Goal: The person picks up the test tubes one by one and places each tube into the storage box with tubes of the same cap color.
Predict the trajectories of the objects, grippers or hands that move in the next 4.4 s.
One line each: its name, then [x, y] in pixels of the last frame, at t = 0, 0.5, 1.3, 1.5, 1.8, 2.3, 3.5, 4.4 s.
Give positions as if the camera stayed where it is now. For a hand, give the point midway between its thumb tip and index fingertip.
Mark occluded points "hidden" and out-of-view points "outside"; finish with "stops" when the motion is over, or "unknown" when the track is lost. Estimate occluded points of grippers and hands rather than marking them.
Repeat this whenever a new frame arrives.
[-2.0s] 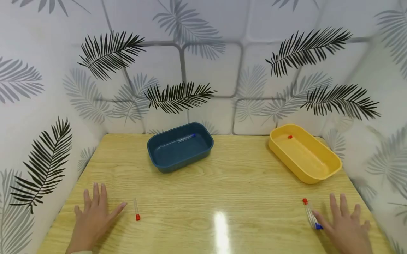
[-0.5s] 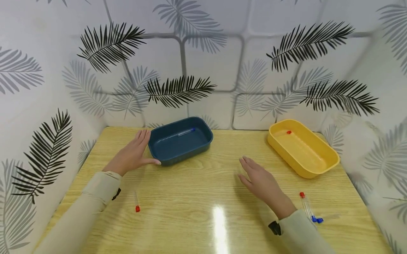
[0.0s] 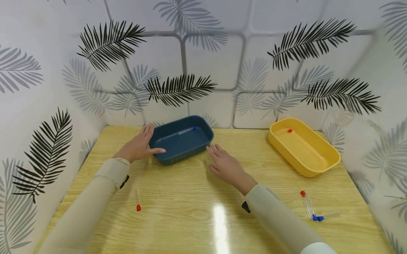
dark blue storage box: [181, 140] [182, 139] [182, 142] [183, 143] [183, 145] [183, 149] [186, 153] [186, 152]
left hand: [164, 137] [169, 134] [167, 135] [167, 138] [166, 143] [167, 157] [182, 170] [179, 165]
right hand: [209, 154] [196, 152] [194, 153] [195, 153] [197, 152] [201, 152] [208, 145] [207, 144]

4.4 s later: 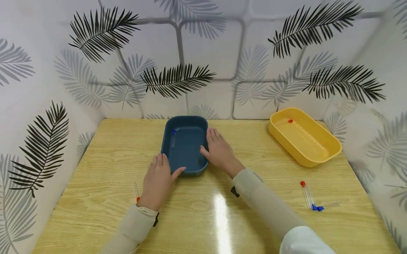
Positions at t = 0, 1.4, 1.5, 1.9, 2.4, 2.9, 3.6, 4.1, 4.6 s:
yellow storage box: [305, 137] [305, 137] [303, 136] [301, 136] [299, 136] [291, 135] [277, 135] [265, 137] [256, 140]
left hand: [178, 159] [286, 150] [290, 153] [295, 152] [292, 151] [281, 148] [263, 146] [250, 147] [242, 150]
right hand: [206, 137] [315, 125] [316, 126] [311, 132] [310, 132] [303, 134] [290, 136] [278, 140] [270, 148]

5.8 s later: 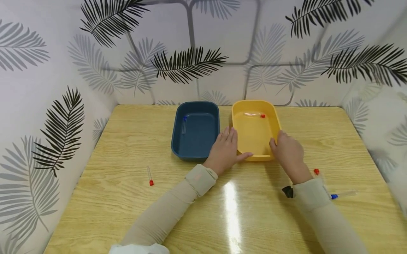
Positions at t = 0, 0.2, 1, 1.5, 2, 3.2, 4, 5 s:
red-capped test tube: [150, 176] [150, 176] [150, 176] [150, 176] hidden [151, 175] [150, 170] [172, 147]

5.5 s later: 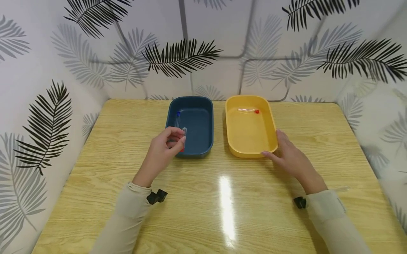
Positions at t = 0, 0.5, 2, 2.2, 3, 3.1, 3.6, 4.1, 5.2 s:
red-capped test tube: [184, 139] [201, 140] [245, 110] [248, 106] [251, 101] [252, 102] [258, 114] [260, 124] [262, 127]
left hand: [188, 136] [204, 136] [245, 107] [248, 103] [249, 97] [251, 99] [256, 113] [260, 123] [258, 121]

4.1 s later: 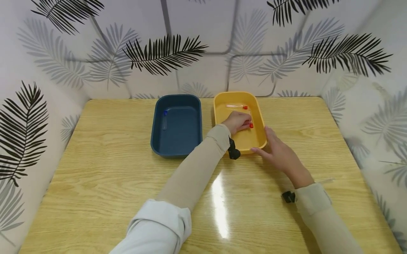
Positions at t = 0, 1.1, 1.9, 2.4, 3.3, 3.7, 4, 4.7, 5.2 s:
left hand: [249, 120] [246, 118] [243, 115] [229, 127] [224, 135] stops

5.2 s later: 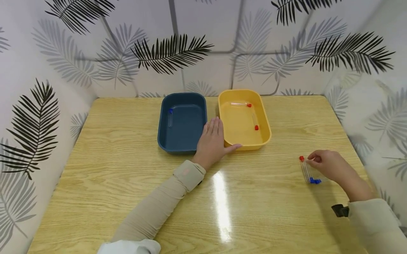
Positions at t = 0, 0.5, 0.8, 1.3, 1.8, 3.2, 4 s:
red-capped test tube: [305, 169] [303, 168] [299, 167] [296, 166] [293, 145] [244, 118] [228, 123]
right hand: [299, 158] [294, 164] [289, 163] [286, 161] [283, 144] [241, 117] [226, 121]

